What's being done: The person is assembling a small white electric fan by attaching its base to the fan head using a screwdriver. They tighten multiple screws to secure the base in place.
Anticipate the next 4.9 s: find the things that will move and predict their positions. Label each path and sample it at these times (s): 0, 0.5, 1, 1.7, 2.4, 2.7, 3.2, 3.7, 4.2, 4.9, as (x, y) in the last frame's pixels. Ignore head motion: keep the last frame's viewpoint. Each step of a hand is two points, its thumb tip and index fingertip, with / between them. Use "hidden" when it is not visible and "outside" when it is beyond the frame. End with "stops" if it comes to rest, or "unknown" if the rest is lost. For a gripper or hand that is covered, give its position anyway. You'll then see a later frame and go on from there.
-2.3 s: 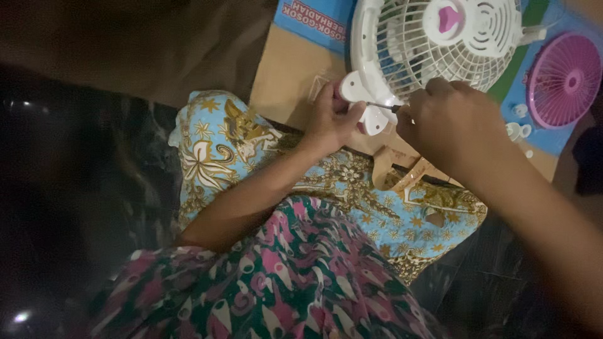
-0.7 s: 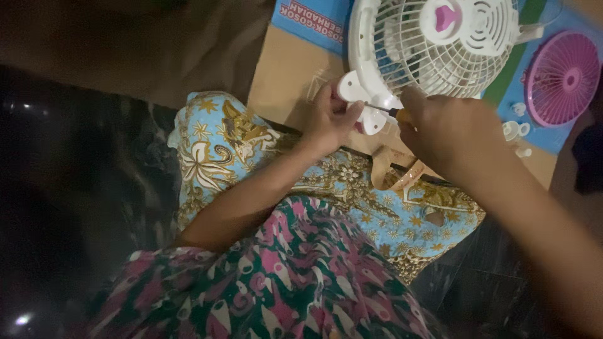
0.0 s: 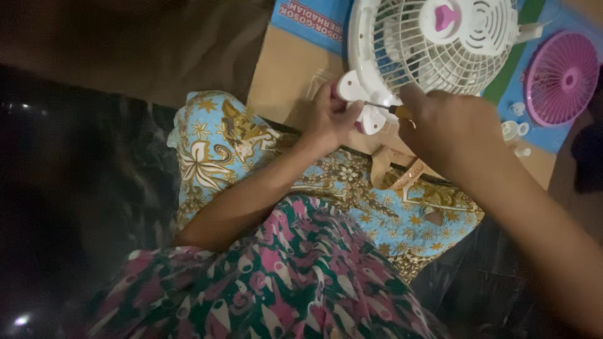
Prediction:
yellow-handled screwdriver: (399, 111) (392, 107) (394, 106) (402, 96) (367, 99) (362, 92) (363, 98) (372, 97) (361, 91) (362, 91)
right hand: (403, 119)/(415, 103) (415, 112)/(401, 92) (418, 116)/(410, 96) (420, 104)/(426, 91) (363, 114)/(369, 99) (361, 111)/(371, 98) (361, 118)/(371, 101) (365, 111)/(379, 97) (361, 109)/(377, 100) (359, 106)/(378, 94)

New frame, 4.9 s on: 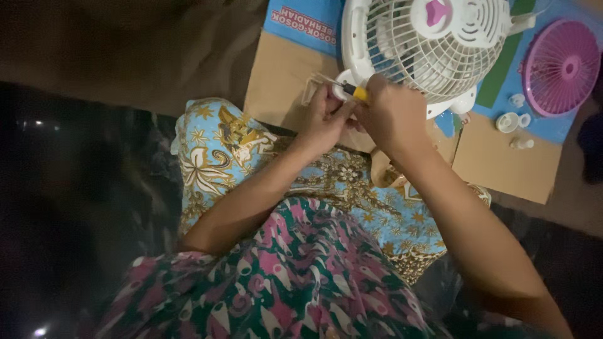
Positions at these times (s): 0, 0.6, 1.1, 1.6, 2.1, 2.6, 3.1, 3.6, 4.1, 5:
yellow-handled screwdriver: (356, 91) (358, 100) (363, 102) (401, 115) (401, 114) (391, 103) (394, 97) (390, 107) (375, 110) (387, 103)
right hand: (354, 106)/(373, 93) (360, 115)/(368, 99) (358, 121)/(374, 103) (415, 129)/(428, 117) (414, 128)/(426, 111) (395, 104)/(419, 100) (399, 108)/(421, 87) (394, 110)/(404, 96) (396, 117)/(389, 103) (384, 113)/(399, 81)

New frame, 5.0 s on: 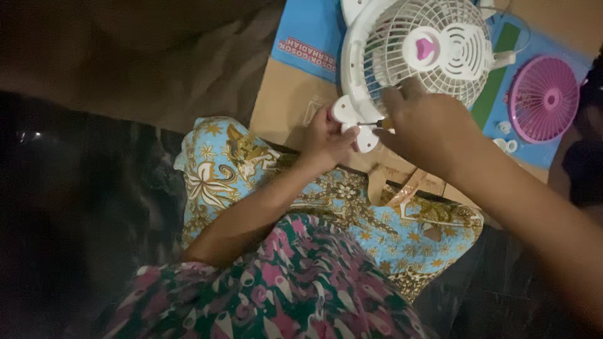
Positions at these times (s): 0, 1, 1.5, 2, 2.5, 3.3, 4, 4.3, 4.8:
yellow-handled screwdriver: (384, 123) (381, 122) (413, 126) (357, 123) (350, 123) (351, 118) (393, 153) stops
right hand: (382, 132)/(395, 103) (403, 131)/(402, 120) (414, 127)/(421, 116) (360, 136)/(361, 120) (358, 138)/(362, 123) (355, 135)/(364, 113) (391, 162)/(392, 148) (389, 161)/(394, 144) (387, 163)/(392, 149)

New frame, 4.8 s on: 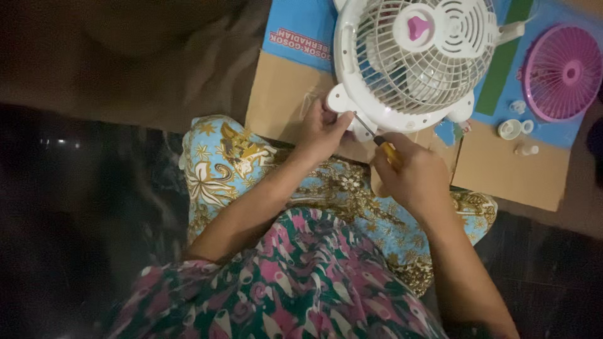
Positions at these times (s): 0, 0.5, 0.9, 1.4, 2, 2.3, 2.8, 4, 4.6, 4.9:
yellow-handled screwdriver: (383, 144) (379, 143) (380, 146) (384, 146) (378, 145) (398, 146) (405, 155) (397, 148) (386, 145) (384, 145)
small white electric fan: (411, 49) (407, 48) (409, 50) (408, 49) (415, 50) (416, 47) (435, 49) (426, 50) stops
left hand: (348, 116)/(340, 99) (347, 114)/(338, 95) (348, 114)/(341, 97) (348, 115)/(341, 97) (351, 118)/(343, 103) (347, 113)/(339, 98) (369, 110)/(370, 104) (352, 108)/(353, 86) (353, 106)/(348, 84) (358, 105)/(350, 83)
right hand: (377, 155)/(382, 141) (372, 149)/(377, 136) (373, 152)/(381, 138) (380, 153)/(381, 140) (373, 151)/(374, 140) (394, 150)/(396, 145) (393, 153)/(395, 152) (397, 153)/(388, 151) (381, 149)/(375, 124) (379, 149)/(377, 125)

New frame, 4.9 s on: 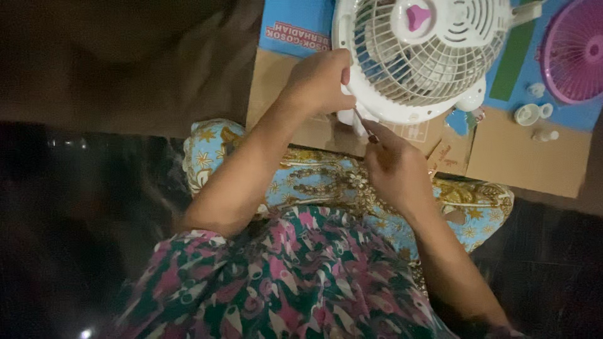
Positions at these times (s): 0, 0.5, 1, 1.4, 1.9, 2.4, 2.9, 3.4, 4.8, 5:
yellow-handled screwdriver: (376, 143) (377, 141) (380, 141) (382, 136) (379, 129) (376, 120) (376, 112) (377, 108) (372, 96) (377, 93)
left hand: (350, 101)/(341, 78) (346, 103)/(341, 82) (344, 106)/(341, 83) (343, 107)/(340, 84) (342, 107)/(339, 84) (339, 106)/(337, 85) (341, 109)/(338, 85) (339, 106)/(339, 83) (368, 109)/(390, 85) (373, 111)/(377, 91)
right hand: (371, 148)/(368, 122) (370, 145)/(368, 119) (373, 146)/(372, 121) (376, 143)/(372, 118) (380, 139)/(366, 118) (374, 127)/(370, 113) (376, 114)/(400, 116) (369, 122)/(393, 94) (400, 99)/(389, 82) (391, 92)/(400, 62)

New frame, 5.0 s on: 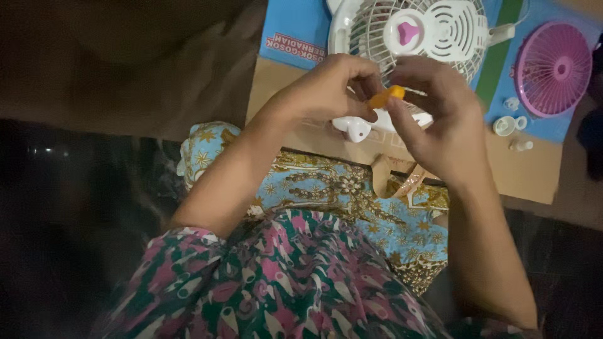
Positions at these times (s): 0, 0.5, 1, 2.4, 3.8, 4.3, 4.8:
yellow-handled screwdriver: (377, 102) (373, 107) (374, 104) (396, 110) (346, 106) (402, 111) (334, 184)
left hand: (372, 119)/(376, 99) (369, 122)/(390, 92) (378, 123)/(371, 96) (341, 115)/(332, 86) (332, 115)/(328, 90) (339, 114)/(334, 86) (341, 111)/(341, 77)
right hand: (392, 101)/(402, 73) (397, 96)/(397, 70) (382, 99)/(391, 90) (430, 85)/(417, 81) (343, 116)/(352, 108) (396, 96)/(386, 99) (327, 170)/(341, 146)

